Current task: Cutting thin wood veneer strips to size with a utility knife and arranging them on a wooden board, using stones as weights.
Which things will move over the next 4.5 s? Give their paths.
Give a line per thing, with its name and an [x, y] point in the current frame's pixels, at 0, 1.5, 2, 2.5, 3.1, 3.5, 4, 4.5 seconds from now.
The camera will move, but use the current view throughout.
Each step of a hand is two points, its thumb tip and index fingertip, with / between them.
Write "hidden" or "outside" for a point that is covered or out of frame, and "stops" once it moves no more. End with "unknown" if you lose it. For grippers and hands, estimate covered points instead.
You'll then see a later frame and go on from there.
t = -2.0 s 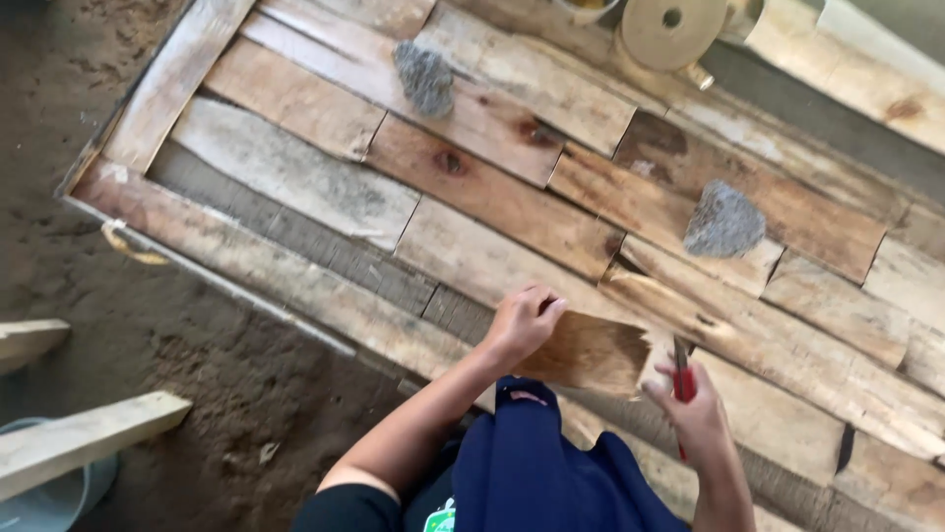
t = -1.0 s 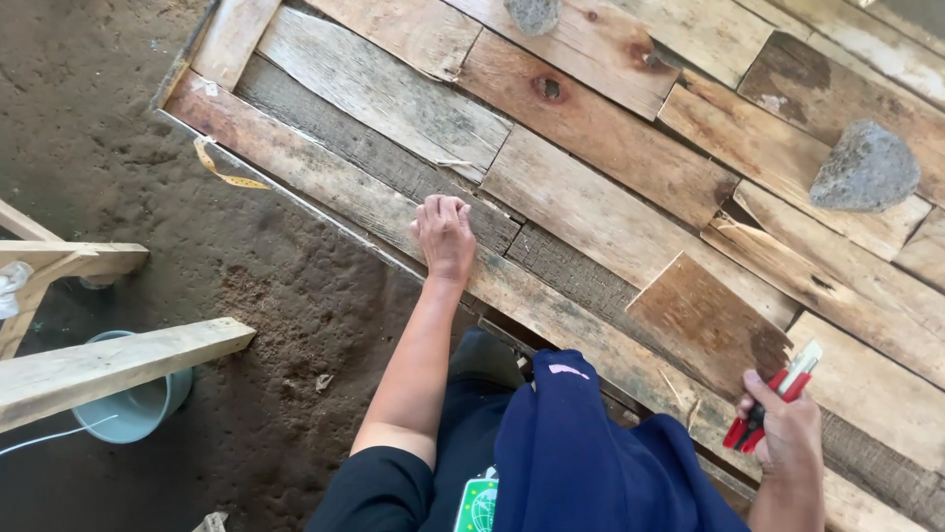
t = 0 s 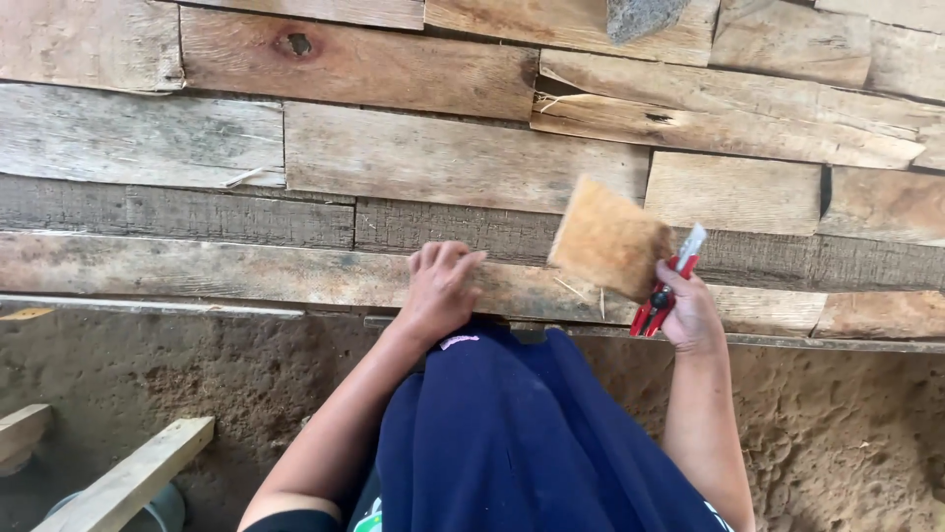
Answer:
red utility knife: [669, 282] [887, 401] outside outside outside outside outside outside
short brown veneer piece: [610, 241] [814, 323] [928, 337] outside outside outside outside outside
left hand: [478, 294]/[480, 262] [768, 324]/[780, 300] [933, 335]/[944, 324] outside outside outside outside outside
right hand: [658, 262]/[658, 258] [887, 377]/[880, 371] outside outside outside outside outside outside

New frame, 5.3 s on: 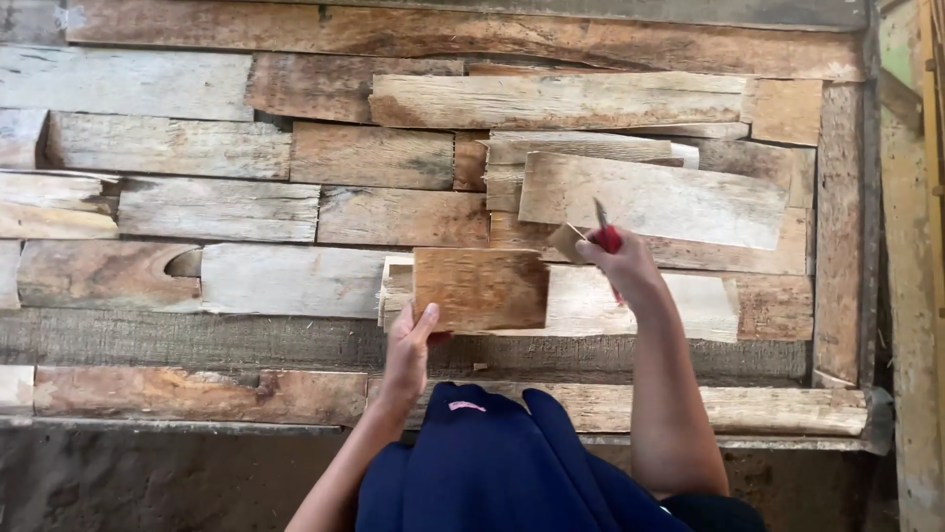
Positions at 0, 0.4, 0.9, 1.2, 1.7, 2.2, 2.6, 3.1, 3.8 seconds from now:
red utility knife: [607, 238] [676, 325] [777, 343] [919, 382] [942, 379] [732, 255] [724, 247] [754, 227] [915, 266]
short brown veneer piece: [480, 288] [588, 296] [615, 297] stops
small square veneer scrap: [569, 241] [632, 313] [744, 336] [891, 377] hidden hidden hidden hidden hidden
veneer strip with dark-stained end: [653, 199] [653, 199] [653, 199] [653, 199] [653, 199] [653, 199] [653, 199] [672, 194] [763, 162]
pale cracked veneer strip: [569, 300] [569, 300] [569, 300] [569, 300] [569, 300] [569, 300] [569, 300] [569, 300] [532, 237]
left hand: [437, 303]/[441, 290] [513, 302]/[512, 280] [741, 369]/[745, 347] [881, 429]/[882, 419] [894, 418]/[899, 407] [622, 322]/[627, 316] [551, 346]/[531, 348] [576, 327]/[567, 343] [622, 259]/[624, 274]
right hand: [580, 249]/[582, 244] [642, 314]/[650, 313] [759, 342]/[763, 338] [915, 391]/[909, 385] [924, 369]/[921, 379] [731, 268]/[729, 231] [722, 258]/[721, 224] [754, 206]/[754, 205] [867, 262]/[870, 260]

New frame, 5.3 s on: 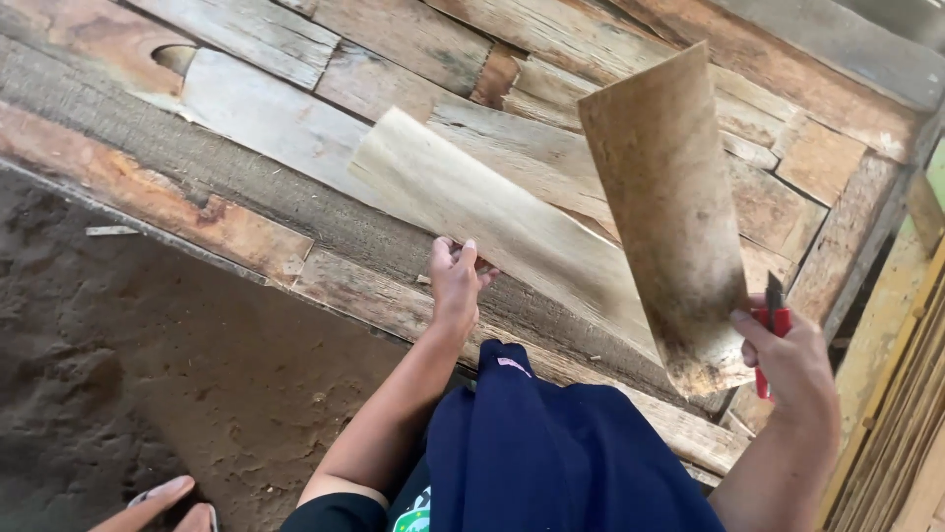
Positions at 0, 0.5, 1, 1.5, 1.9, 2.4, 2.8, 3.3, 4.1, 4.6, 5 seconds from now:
red utility knife: [771, 325] [698, 316] [638, 281] [480, 218] [470, 205] [467, 210] [464, 207] [467, 214] [493, 239] [504, 338] [555, 323]
veneer strip with dark-stained end: [672, 214] [588, 249] [474, 203] stops
long pale veneer sheet: [509, 229] [590, 169] stops
left hand: [470, 239]/[466, 243] [475, 216]/[492, 222] [485, 274]/[474, 256] [527, 303]/[487, 250] [529, 301]/[482, 246] [531, 300]/[483, 246] [529, 299]/[480, 247] [528, 298]/[479, 246] [530, 304]/[481, 249] [387, 307]/[337, 295] [448, 309]/[408, 278]
right hand: [736, 318]/[736, 312] [670, 323]/[666, 318] [615, 297]/[627, 283] [470, 229]/[486, 230] [464, 215]/[479, 214] [466, 222]/[478, 219] [465, 220]/[480, 218] [468, 227]/[480, 218] [487, 246]/[500, 247] [504, 370]/[507, 326] [547, 341]/[562, 301]

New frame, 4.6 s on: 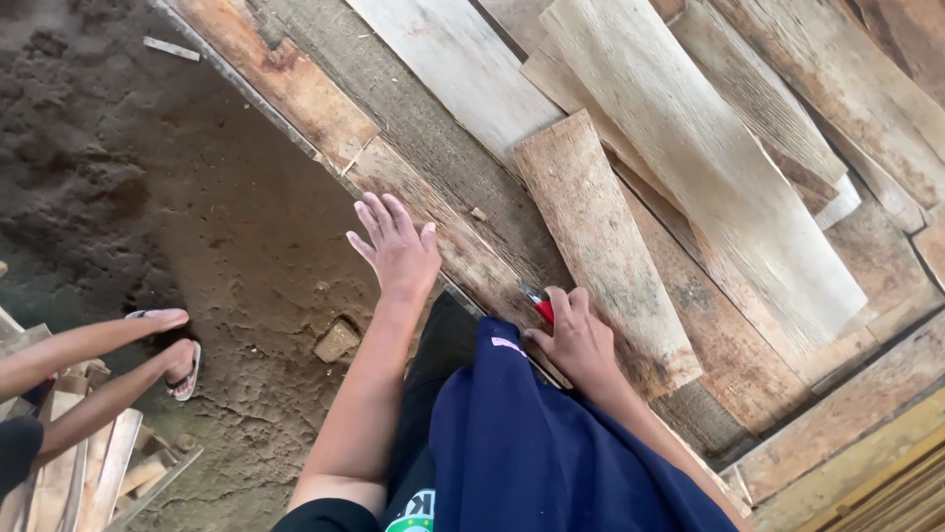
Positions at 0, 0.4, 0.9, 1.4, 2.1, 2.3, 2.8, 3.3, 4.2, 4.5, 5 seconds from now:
red utility knife: [542, 306] [600, 310] [635, 299] [609, 222] [549, 154] [551, 152] [564, 184] [579, 211] [597, 261] [604, 277] [613, 292]
left hand: [432, 230]/[387, 198] [494, 255]/[466, 207] [553, 293]/[534, 235] [589, 271]/[558, 200] [585, 279]/[554, 203] [582, 277]/[551, 205] [583, 280]/[551, 199] [576, 282]/[552, 199] [552, 275]/[567, 198] [562, 270]/[573, 204] [574, 289]/[585, 223]
right hand: [530, 337]/[549, 295] [585, 325]/[617, 290] [616, 325]/[659, 276] [599, 229]/[608, 229] [549, 169]/[560, 167] [550, 171]/[560, 165] [563, 200]/[575, 192] [580, 233]/[591, 231] [597, 271]/[607, 271] [607, 289]/[615, 289] [610, 306]/[625, 302]

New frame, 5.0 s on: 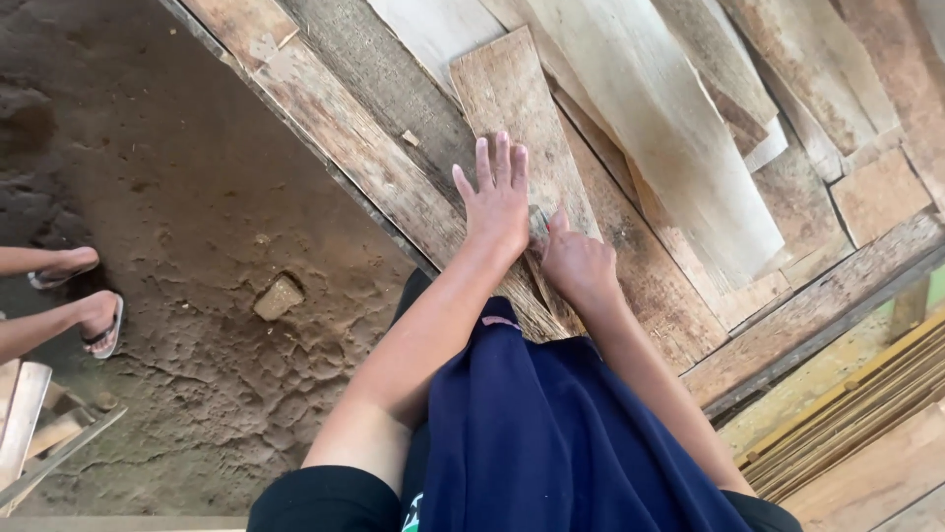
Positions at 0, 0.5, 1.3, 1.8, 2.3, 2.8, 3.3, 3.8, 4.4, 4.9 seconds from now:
red utility knife: [545, 226] [557, 253] [571, 288] [585, 312] [596, 294] [608, 275] [630, 273] [717, 281] [650, 347] [654, 397]
veneer strip with dark-stained end: [540, 170] [540, 170] [540, 170] [540, 170] [540, 170] [540, 170] [547, 167] [696, 106] [538, 260] [559, 273]
narrow dark veneer offcut: hidden hidden hidden hidden hidden hidden [499, 191] [570, 26] [644, 21] [644, 21]
left hand: [507, 224]/[520, 152] [537, 243]/[519, 151] [564, 245]/[522, 145] [568, 246]/[524, 145] [567, 245]/[524, 146] [537, 201]/[522, 145] [504, 139]/[456, 113] outside [480, 144]/[486, 131] [489, 173]/[494, 151]
right hand: [540, 240]/[557, 238] [562, 265]/[570, 264] [574, 298]/[583, 290] [587, 325]/[603, 304] [609, 366]/[617, 364] [575, 286]/[616, 267] [587, 284]/[615, 266] [652, 276]/[716, 269] [645, 333]/[652, 332] [632, 380]/[647, 379]

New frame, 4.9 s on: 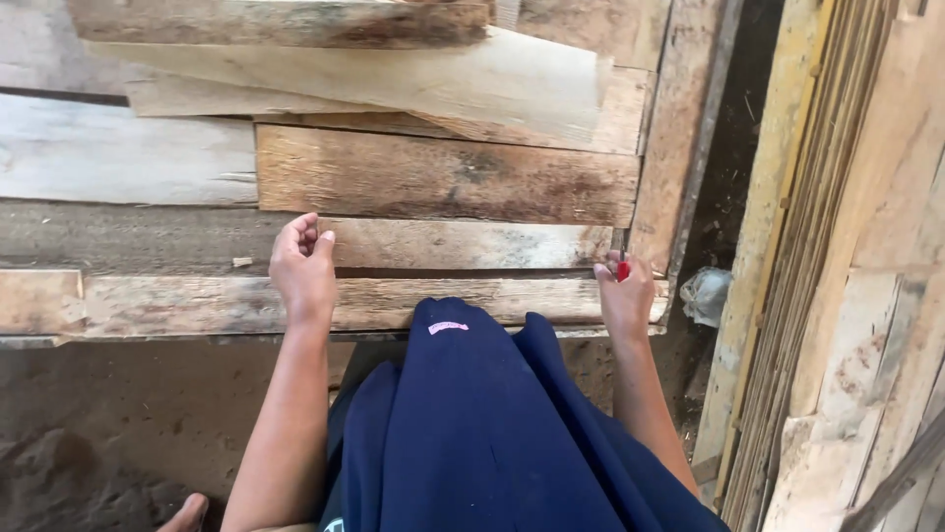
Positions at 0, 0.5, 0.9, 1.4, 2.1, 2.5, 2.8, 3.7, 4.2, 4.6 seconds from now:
red utility knife: [623, 267] [630, 280] [613, 278] [604, 267] [523, 261] [415, 173] [315, 34] [454, 32] [274, 179] [187, 143]
veneer strip with dark-stained end: [465, 244] [485, 247] [489, 248] [488, 249] [471, 252] stops
narrow dark veneer offcut: [281, 21] [281, 21] [281, 21] [281, 21] [281, 21] [281, 21] [281, 21] outside outside outside
long pale veneer sheet: [384, 77] [384, 77] [384, 77] [384, 77] [384, 77] [384, 77] [384, 77] [296, 99] [172, 187] [170, 74]
left hand: [327, 235]/[314, 217] [357, 242]/[340, 222] [370, 253]/[342, 224] [381, 257]/[354, 232] [254, 276]/[233, 260] [282, 258]/[291, 247] [209, 198]/[216, 183] outside outside outside
right hand: [594, 271]/[607, 258] [605, 281]/[621, 264] [587, 278]/[608, 253] [587, 272]/[601, 256] [511, 267]/[511, 240] [406, 174]/[402, 147] [325, 51]/outside [443, 37]/[445, 29] [246, 212]/[261, 192] [151, 154]/[170, 136]

